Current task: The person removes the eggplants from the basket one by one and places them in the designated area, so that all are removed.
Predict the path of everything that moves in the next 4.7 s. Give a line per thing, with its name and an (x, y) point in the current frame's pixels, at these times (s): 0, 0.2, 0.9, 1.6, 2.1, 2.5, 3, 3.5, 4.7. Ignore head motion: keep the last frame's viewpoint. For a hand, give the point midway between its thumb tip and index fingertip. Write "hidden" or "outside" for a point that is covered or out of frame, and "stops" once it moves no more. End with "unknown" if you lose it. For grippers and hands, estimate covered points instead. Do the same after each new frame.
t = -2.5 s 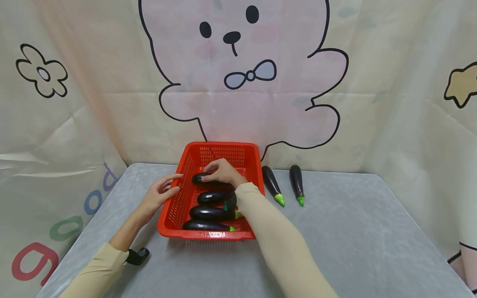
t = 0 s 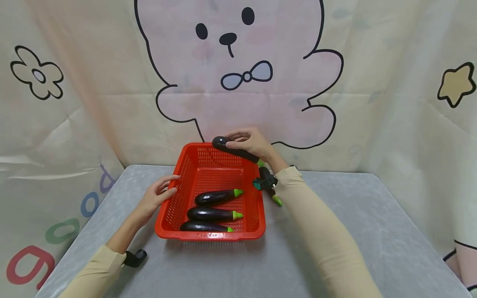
dark purple eggplant: (238, 151) (242, 151) (268, 151) (291, 159) (306, 163) (310, 172) (315, 181) (315, 184) (309, 185)
right hand: (230, 142) (234, 141) (262, 141) (288, 147) (305, 150) (316, 157) (322, 165) (323, 169) (316, 172)

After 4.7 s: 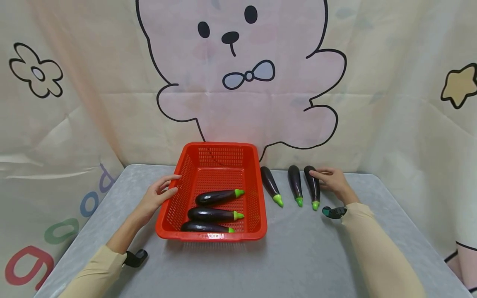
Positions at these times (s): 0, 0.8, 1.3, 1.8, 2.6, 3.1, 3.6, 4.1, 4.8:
right hand: (318, 172) (326, 170) (315, 163) (297, 157) (266, 150) (249, 146) (228, 148) (210, 158) (200, 180)

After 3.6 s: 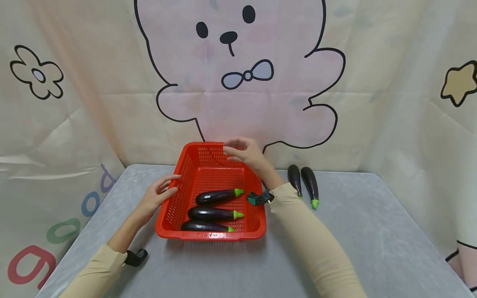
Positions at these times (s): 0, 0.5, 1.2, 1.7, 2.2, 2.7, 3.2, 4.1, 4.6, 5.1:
dark purple eggplant: (219, 197) (219, 197) (219, 197) (219, 197) (217, 199) (218, 199) (215, 190) (212, 180) (215, 176) (222, 165)
right hand: (228, 148) (210, 158) (200, 180) (201, 188) (200, 196) (200, 195) (199, 180) (201, 164) (211, 157) (222, 146)

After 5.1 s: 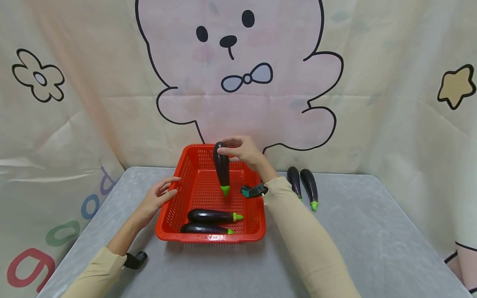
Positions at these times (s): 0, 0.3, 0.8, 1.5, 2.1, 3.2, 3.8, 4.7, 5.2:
dark purple eggplant: (222, 167) (228, 165) (240, 160) (268, 155) (292, 162) (327, 180) (331, 184) (328, 186) (326, 186)
right hand: (222, 148) (230, 144) (245, 139) (277, 134) (301, 140) (334, 160) (339, 165) (333, 167) (330, 168)

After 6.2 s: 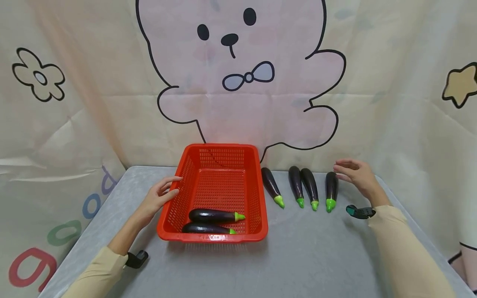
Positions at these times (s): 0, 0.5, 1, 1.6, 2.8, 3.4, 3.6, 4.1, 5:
right hand: (339, 166) (325, 158) (306, 151) (282, 146) (231, 149) (210, 161) (205, 166) (195, 173) (200, 186)

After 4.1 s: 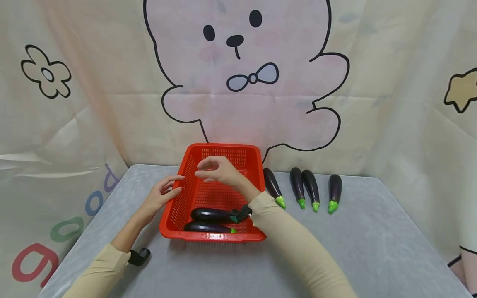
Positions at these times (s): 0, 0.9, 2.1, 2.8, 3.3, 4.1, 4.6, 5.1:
dark purple eggplant: (217, 215) (217, 215) (217, 215) (217, 215) (215, 216) (214, 213) (211, 202) (209, 194)
right hand: (199, 172) (203, 185) (199, 198) (200, 202) (201, 205) (201, 209) (199, 195) (199, 183)

